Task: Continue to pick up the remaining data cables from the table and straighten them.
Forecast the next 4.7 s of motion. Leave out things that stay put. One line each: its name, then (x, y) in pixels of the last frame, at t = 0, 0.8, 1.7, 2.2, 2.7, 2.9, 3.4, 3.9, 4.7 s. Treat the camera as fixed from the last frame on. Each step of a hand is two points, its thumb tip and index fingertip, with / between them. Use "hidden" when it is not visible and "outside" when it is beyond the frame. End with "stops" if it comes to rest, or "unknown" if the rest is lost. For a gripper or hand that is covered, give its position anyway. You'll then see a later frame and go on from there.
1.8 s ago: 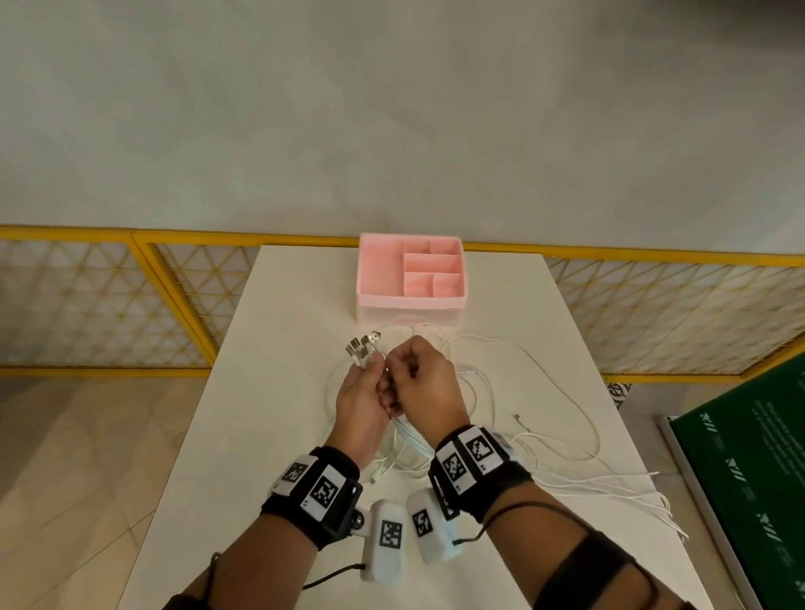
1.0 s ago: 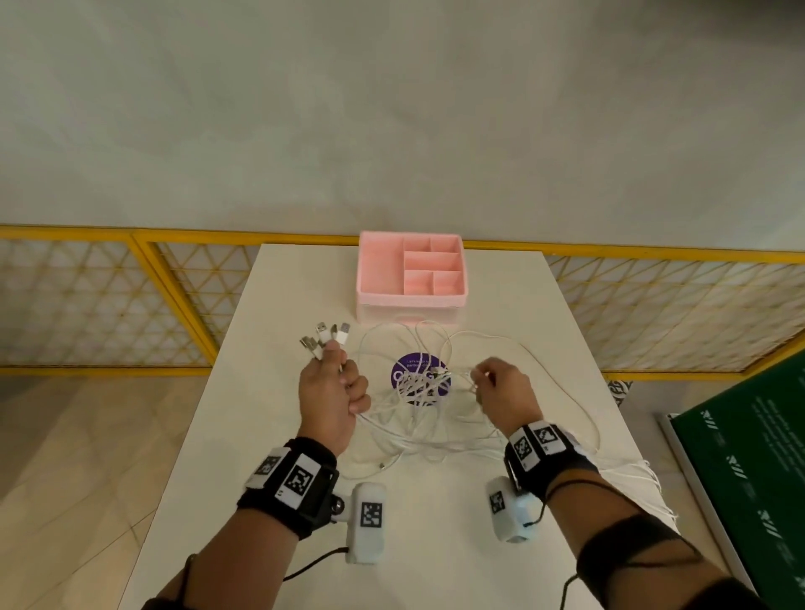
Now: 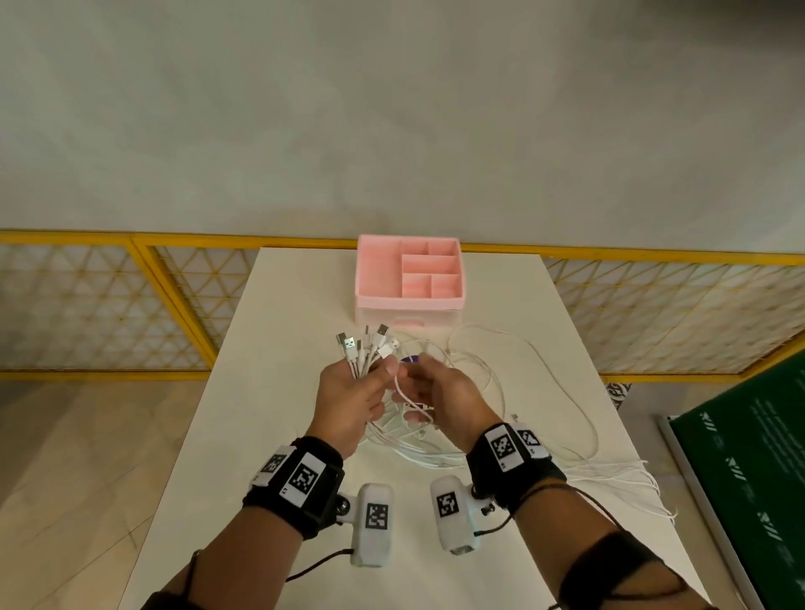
bundle of white data cables: (402, 447) (401, 443) (410, 457) (410, 457) (402, 450) (407, 464) (412, 462) (434, 433) (428, 427)
white data cable: (413, 400) (413, 368) (521, 259) (419, 365) (411, 359) (450, 294) (583, 255) (459, 266) (479, 299)
left hand: (394, 362)/(396, 368) (394, 353)/(393, 360) (388, 377)/(380, 373) (406, 376)/(397, 368) (399, 377)/(390, 364) (394, 394)/(388, 379) (365, 389)/(360, 384) (424, 329)/(425, 334) (420, 328)/(416, 339)
right hand: (414, 356)/(393, 374) (412, 363)/(414, 374) (542, 258)/(547, 238) (413, 366)/(415, 381) (420, 354)/(414, 361) (457, 287)/(452, 291) (612, 213)/(613, 208) (469, 270)/(450, 273) (504, 289)/(507, 214)

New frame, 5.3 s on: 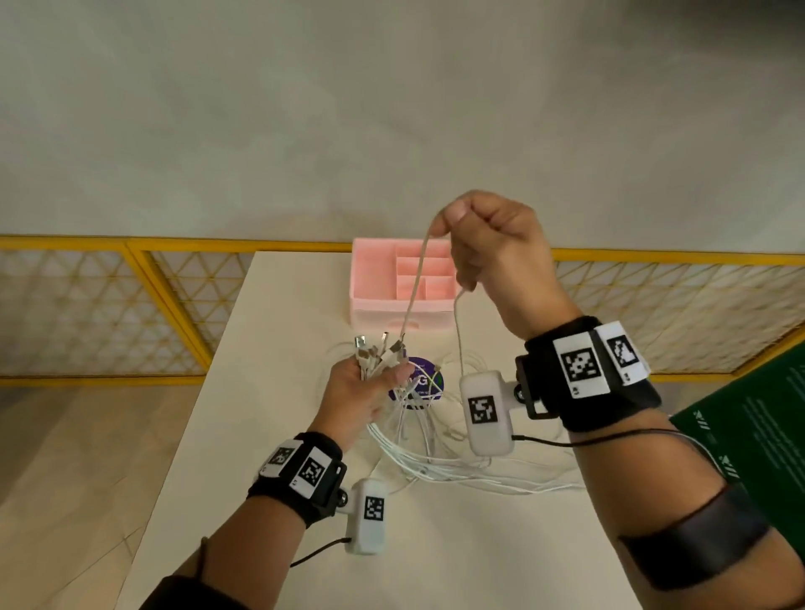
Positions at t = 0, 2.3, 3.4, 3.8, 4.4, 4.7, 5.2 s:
bundle of white data cables: (415, 465) (433, 429) (419, 395) (447, 403) (434, 453) (386, 429) (410, 437)
white data cable: (431, 233) (734, 391) hidden hidden hidden hidden hidden
left hand: (411, 367)/(404, 371) (335, 301)/(348, 330) (294, 301)/(303, 330) (298, 337)/(302, 354) (291, 328)/(295, 360) (332, 339)/(341, 369) (292, 353)/(301, 377)
right hand: (455, 207)/(439, 232) (711, 414)/(732, 401) (507, 408)/(539, 425) (651, 380)/(663, 403) (584, 492)/(606, 490) (393, 452)/(398, 411) (474, 452)/(491, 459)

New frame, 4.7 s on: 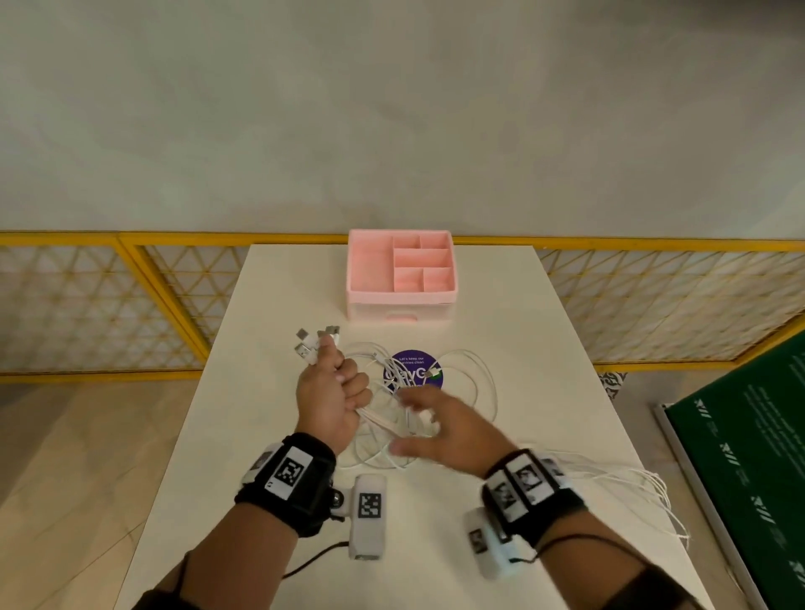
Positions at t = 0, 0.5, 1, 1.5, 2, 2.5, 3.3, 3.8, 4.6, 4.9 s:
bundle of white data cables: (384, 425) (408, 432) (434, 421) (427, 443) (406, 462) (377, 451) (390, 455) (375, 439) (373, 450) (370, 452)
white data cable: (484, 367) (484, 367) (484, 367) (484, 367) (484, 367) (440, 367) (452, 331) (476, 374) hidden hidden
left hand: (327, 334)/(336, 365) (286, 349)/(296, 373) (351, 355)/(335, 376) (332, 355)/(324, 385) (331, 364)/(323, 402) (323, 358)/(318, 400) (348, 368)/(334, 380) (350, 367)/(368, 368) (369, 393)/(383, 397) (364, 401)/(374, 391)
right hand: (391, 448)/(396, 406) (473, 446)/(491, 452) (540, 411)/(553, 437) (524, 446)/(530, 456) (468, 444)/(484, 427) (446, 391)/(429, 369) (446, 327)/(446, 334) (355, 362)/(349, 361) (336, 357)/(333, 362) (343, 359)/(318, 361)

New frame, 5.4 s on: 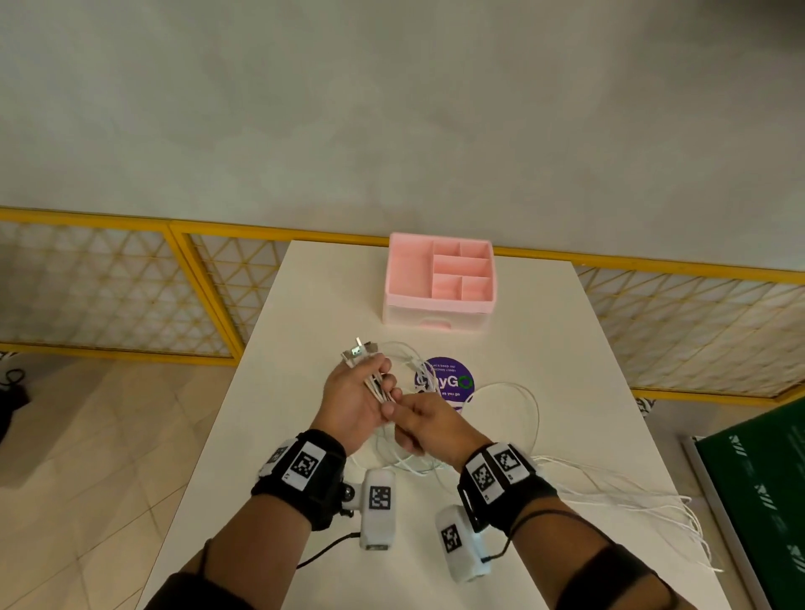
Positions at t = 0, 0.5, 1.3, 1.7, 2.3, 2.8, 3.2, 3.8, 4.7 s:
bundle of white data cables: (382, 395) (374, 395) (406, 403) (427, 441) (415, 441) (413, 442) (413, 452) (425, 494) (422, 437)
white data cable: hidden hidden hidden (470, 404) (404, 336) (404, 395) (406, 404) (450, 285) (428, 352)
left hand: (381, 349)/(382, 361) (353, 355)/(357, 357) (357, 347)/(360, 363) (353, 345)/(354, 362) (382, 358)/(388, 367) (403, 363)/(403, 369) (405, 378)/(404, 383) (397, 420)/(389, 422) (415, 362)/(409, 368)
right hand: (383, 405)/(387, 428) (380, 400)/(387, 418) (417, 414)/(439, 418) (465, 400)/(466, 424) (419, 344)/(406, 350) (411, 398)/(399, 403) (412, 385)/(399, 396) (476, 265)/(457, 269) (426, 353)/(413, 350)

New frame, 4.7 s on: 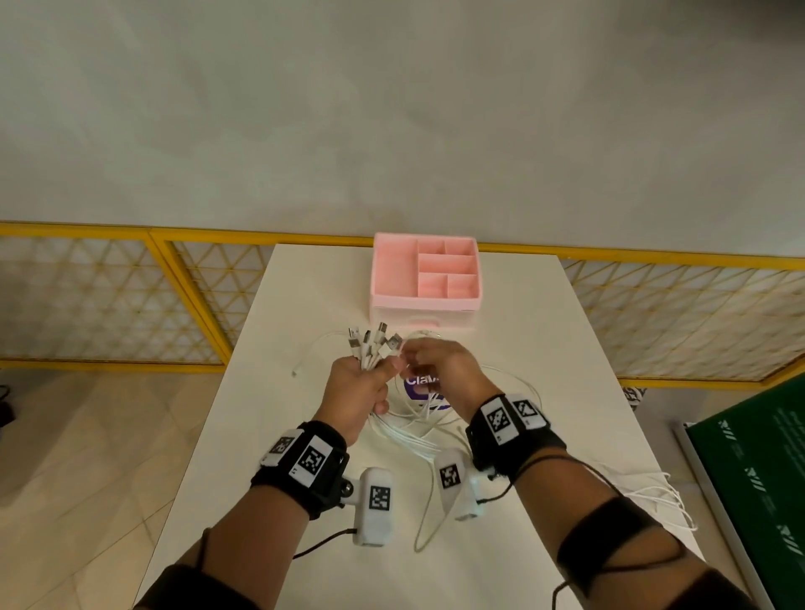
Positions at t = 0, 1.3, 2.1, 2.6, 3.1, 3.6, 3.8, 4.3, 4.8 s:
bundle of white data cables: (409, 438) (438, 445) (455, 427) (467, 447) (436, 472) (397, 481) (393, 479) (401, 442) (396, 444)
white data cable: (413, 352) (524, 383) hidden hidden hidden hidden hidden hidden hidden
white data cable: hidden hidden (404, 386) (404, 386) (404, 386) (401, 397) (407, 388) (365, 375) (382, 398)
left hand: (400, 362)/(394, 369) (362, 340)/(368, 360) (345, 347)/(346, 369) (354, 372)/(357, 391) (330, 401)/(332, 417) (330, 401)/(332, 421) (336, 395)/(337, 417) (358, 367)/(366, 373) (354, 372)/(370, 380)
right hand: (410, 353)/(397, 351) (555, 367)/(569, 345) (561, 440)/(587, 462) (648, 449)/(650, 455) (561, 484)/(585, 446) (430, 414)/(421, 403) (433, 378)/(421, 372) (362, 361)/(385, 378) (389, 404)/(386, 405)

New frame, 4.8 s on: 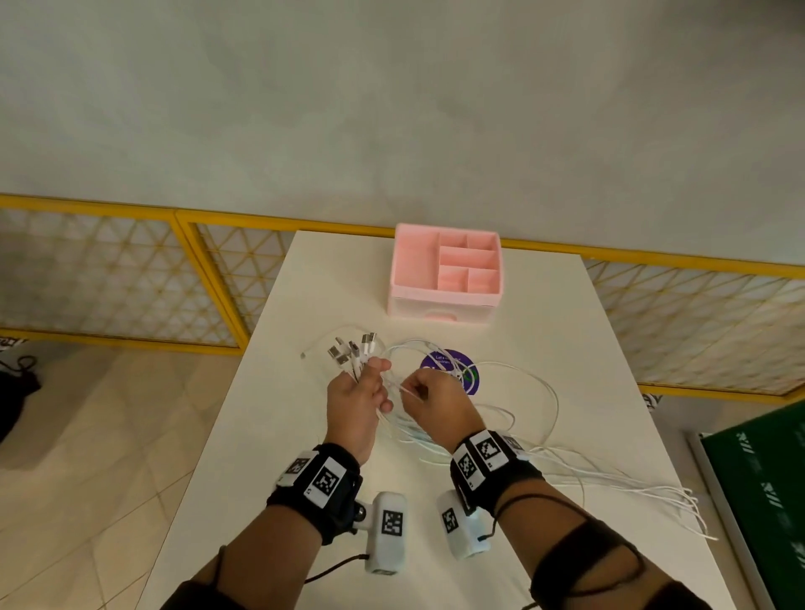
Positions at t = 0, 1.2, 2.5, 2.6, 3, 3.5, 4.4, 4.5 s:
bundle of white data cables: (413, 434) (422, 437) (432, 471) (433, 470) (430, 457) (433, 449) (410, 457) (411, 457)
white data cable: (402, 387) (402, 386) (468, 280) (482, 244) (567, 299) (529, 332) (559, 402) (561, 403)
left hand: (374, 361)/(390, 369) (391, 349)/(403, 362) (386, 386)/(388, 400) (385, 384)/(389, 397) (382, 365)/(392, 372) (410, 357)/(414, 366) (400, 390)/(412, 393) (403, 392)/(414, 396)
right hand: (406, 395)/(403, 395) (404, 390)/(403, 390) (467, 261)/(448, 261) (488, 222)/(472, 213) (575, 269)/(558, 260) (505, 326)/(510, 315) (398, 371)/(402, 357) (398, 373)/(405, 357)

